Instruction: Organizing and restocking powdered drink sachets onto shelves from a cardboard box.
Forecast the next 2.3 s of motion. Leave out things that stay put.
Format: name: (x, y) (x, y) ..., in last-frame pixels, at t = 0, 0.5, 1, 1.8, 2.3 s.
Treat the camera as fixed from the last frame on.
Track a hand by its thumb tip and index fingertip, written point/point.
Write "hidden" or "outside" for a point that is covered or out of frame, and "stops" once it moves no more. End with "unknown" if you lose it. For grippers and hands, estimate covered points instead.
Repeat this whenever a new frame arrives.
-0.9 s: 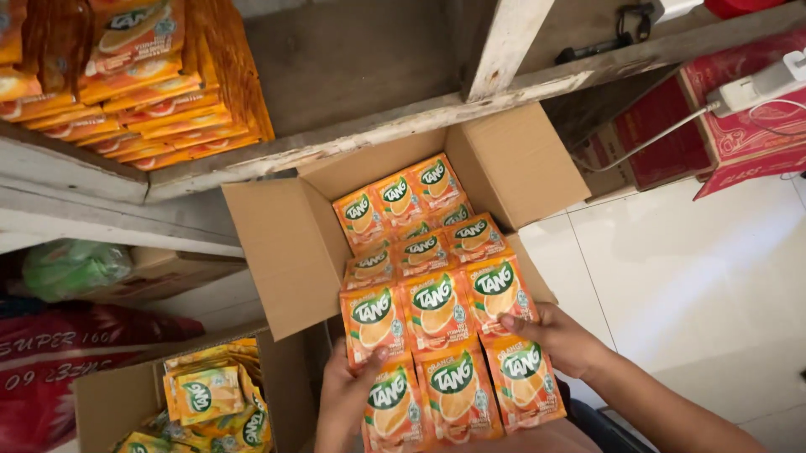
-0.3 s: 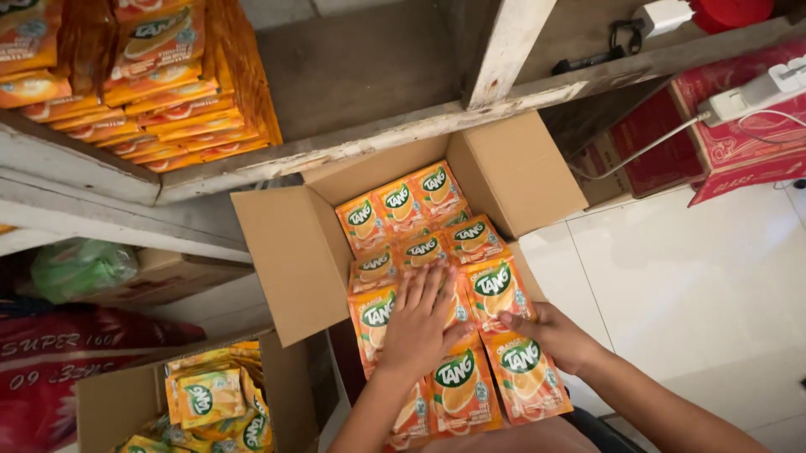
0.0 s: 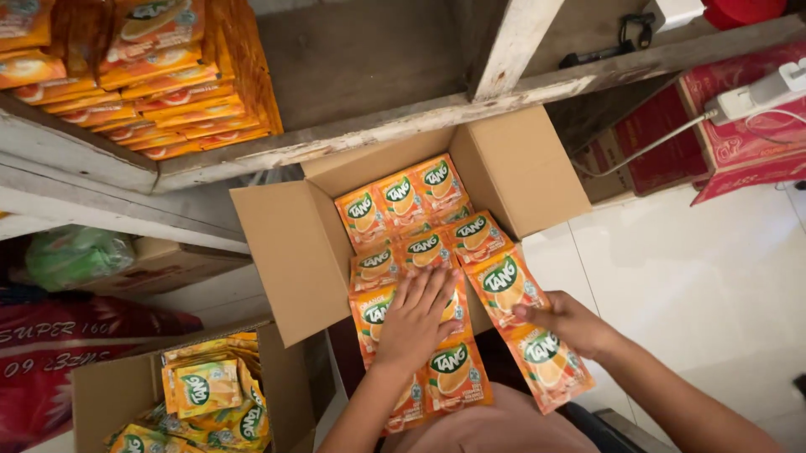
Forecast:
single strip of orange Tang sachets: (514, 302) (488, 273) (502, 269) (502, 294) (513, 289)
two-column sheet of orange Tang sachets: (413, 330) (409, 319) (412, 310) (412, 318) (409, 310)
left hand: (463, 324)/(450, 268) (429, 266)/(400, 221) (422, 233)/(406, 214) (463, 351)/(464, 313) (460, 355)/(461, 317)
right hand: (515, 307)/(506, 310) (490, 229)/(471, 233) (497, 229)/(477, 222) (538, 303)/(510, 315) (533, 307)/(520, 314)

